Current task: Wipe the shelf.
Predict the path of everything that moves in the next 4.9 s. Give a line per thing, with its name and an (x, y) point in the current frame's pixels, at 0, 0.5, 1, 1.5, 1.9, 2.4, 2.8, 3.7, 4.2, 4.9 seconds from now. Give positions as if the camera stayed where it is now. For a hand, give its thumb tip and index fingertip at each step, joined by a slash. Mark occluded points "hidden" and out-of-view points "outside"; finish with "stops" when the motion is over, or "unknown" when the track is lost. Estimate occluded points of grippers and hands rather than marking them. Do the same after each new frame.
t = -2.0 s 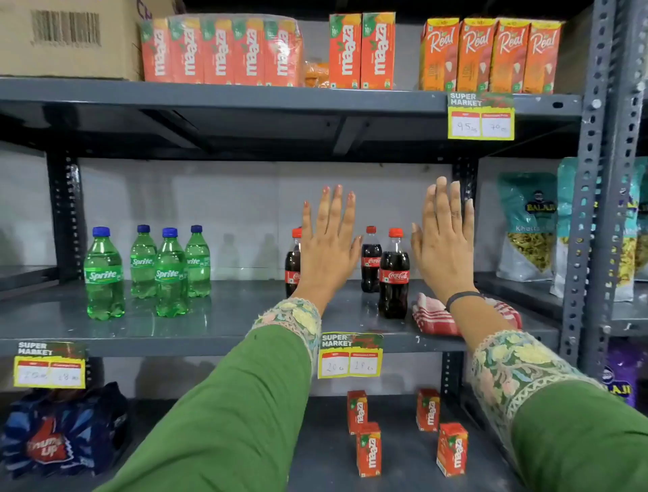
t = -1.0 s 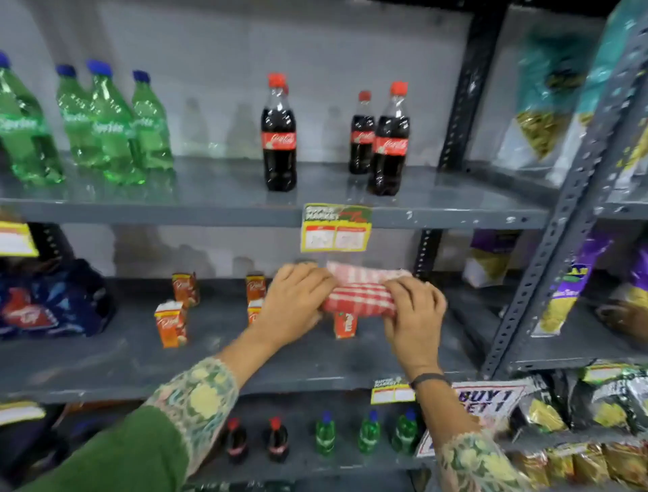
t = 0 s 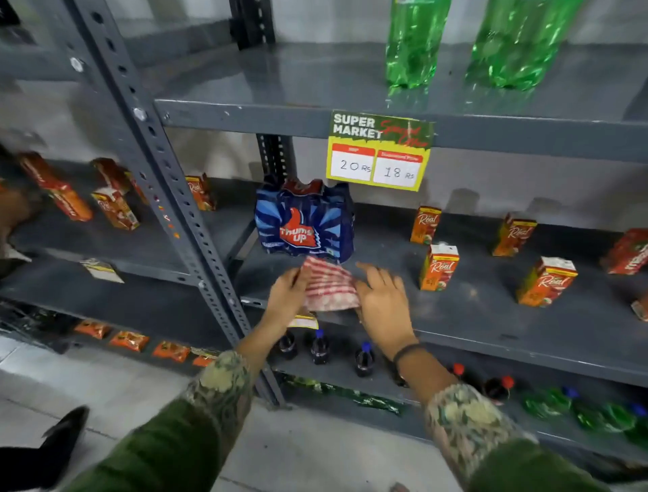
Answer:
red and white striped rag: (329, 286) (301, 293) (350, 279) (433, 304) (358, 319) (335, 290) (357, 336) (513, 306) (549, 325) outside
left hand: (309, 266)/(312, 277) (272, 295)/(271, 275) (272, 295)/(270, 274) (272, 295)/(270, 275) (281, 295)/(276, 274) (271, 272)/(276, 282) (289, 283)/(284, 281) (408, 308)/(390, 284) (405, 310)/(391, 284) (508, 335)/(488, 304)
right hand: (362, 308)/(358, 292) (331, 302)/(307, 288) (368, 306)/(364, 294) (438, 328)/(445, 313) (385, 331)/(380, 306) (354, 315)/(340, 295) (383, 348)/(373, 325) (522, 327)/(507, 293) (560, 353)/(550, 327) outside

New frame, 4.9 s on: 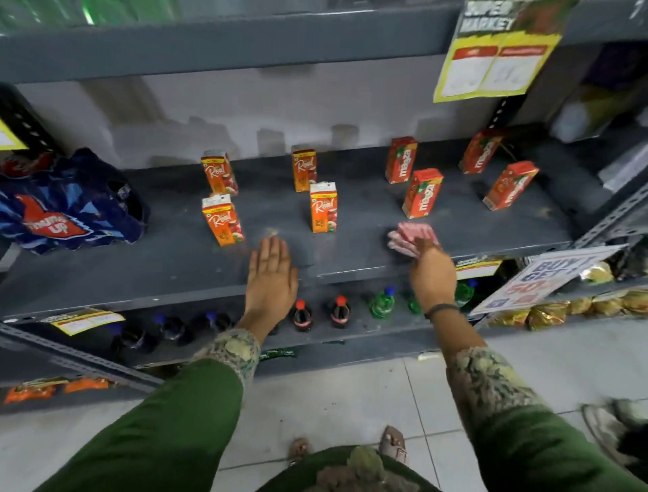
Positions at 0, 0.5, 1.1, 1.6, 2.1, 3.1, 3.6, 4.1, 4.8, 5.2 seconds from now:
red and white striped rag: (412, 239) (390, 239) (365, 273) (441, 239) (453, 251) (537, 223) (592, 149) (547, 203) (494, 237) (553, 224)
left hand: (292, 267)/(278, 242) (327, 262)/(311, 240) (328, 261)/(313, 240) (387, 255)/(367, 232) (402, 247)/(384, 225) (452, 241)/(428, 220) (455, 241)/(430, 220) (455, 242)/(431, 220) (451, 246)/(430, 222) (468, 231)/(451, 209)
right hand: (422, 260)/(413, 238) (399, 255)/(380, 238) (390, 278)/(366, 272) (465, 241)/(456, 231) (471, 260)/(446, 250) (554, 238)/(542, 234) (598, 165)/(586, 152) (544, 216)/(540, 203) (512, 244)/(491, 245) (569, 242)/(554, 241)

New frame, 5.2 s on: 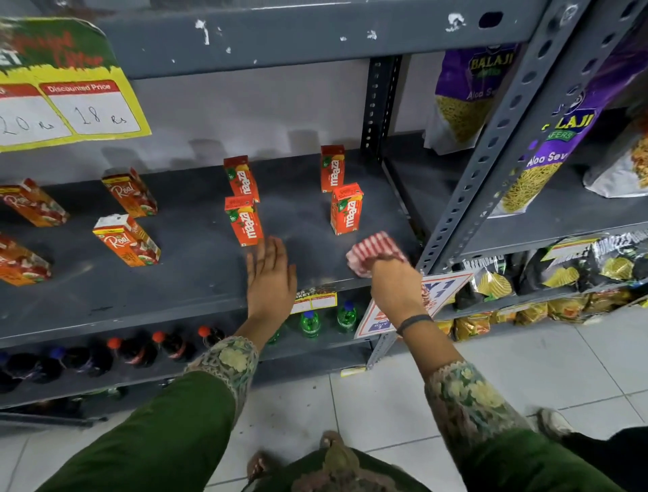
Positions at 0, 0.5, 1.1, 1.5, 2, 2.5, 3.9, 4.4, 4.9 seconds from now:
red and white striped rag: (374, 254) (376, 274) (317, 270) (290, 218) (291, 247) (233, 293) (170, 272) (172, 290) (172, 291)
left hand: (290, 262)/(276, 237) (347, 228)/(335, 199) (226, 272)/(214, 255) (210, 283)/(185, 267) (209, 284)/(186, 267) (155, 310)/(149, 287) (100, 315)/(84, 285) (114, 259)/(77, 217) (128, 253)/(119, 223)
right hand: (384, 275)/(378, 272) (395, 284)/(384, 274) (331, 284)/(325, 279) (282, 223)/(279, 214) (312, 260)/(305, 260) (235, 310)/(225, 288) (190, 287)/(192, 274) (172, 312)/(161, 281) (170, 313)/(161, 278)

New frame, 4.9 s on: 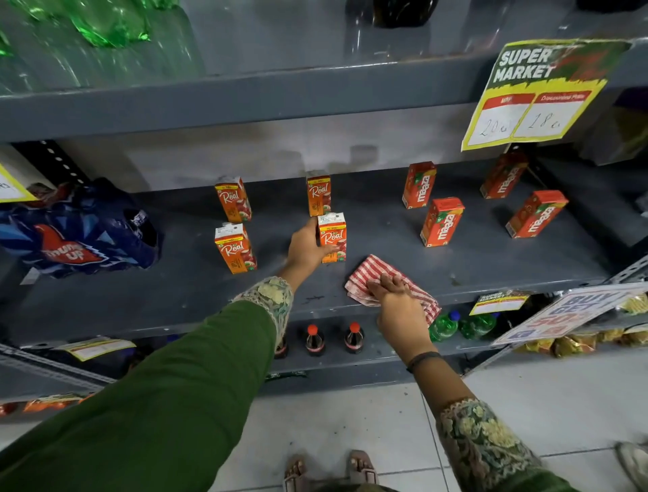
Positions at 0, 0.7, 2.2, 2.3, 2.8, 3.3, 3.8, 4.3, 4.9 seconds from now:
red and white striped rag: (385, 285) (375, 288) (267, 294) (223, 309) (150, 284) (187, 259) (180, 276) (144, 320) (350, 296)
left hand: (338, 248)/(323, 221) (246, 267)/(228, 245) (176, 304)/(167, 286) (167, 305)/(163, 285) (124, 313)/(125, 288) (97, 301)/(105, 280) (94, 297)/(98, 279) (63, 293)/(88, 288) (315, 281)/(300, 280)
right hand: (387, 306)/(371, 273) (372, 307)/(368, 273) (267, 313)/(266, 286) (227, 327)/(223, 312) (164, 295)/(172, 287) (176, 270)/(180, 250) (185, 297)/(186, 269) (149, 332)/(142, 317) (414, 265)/(375, 268)

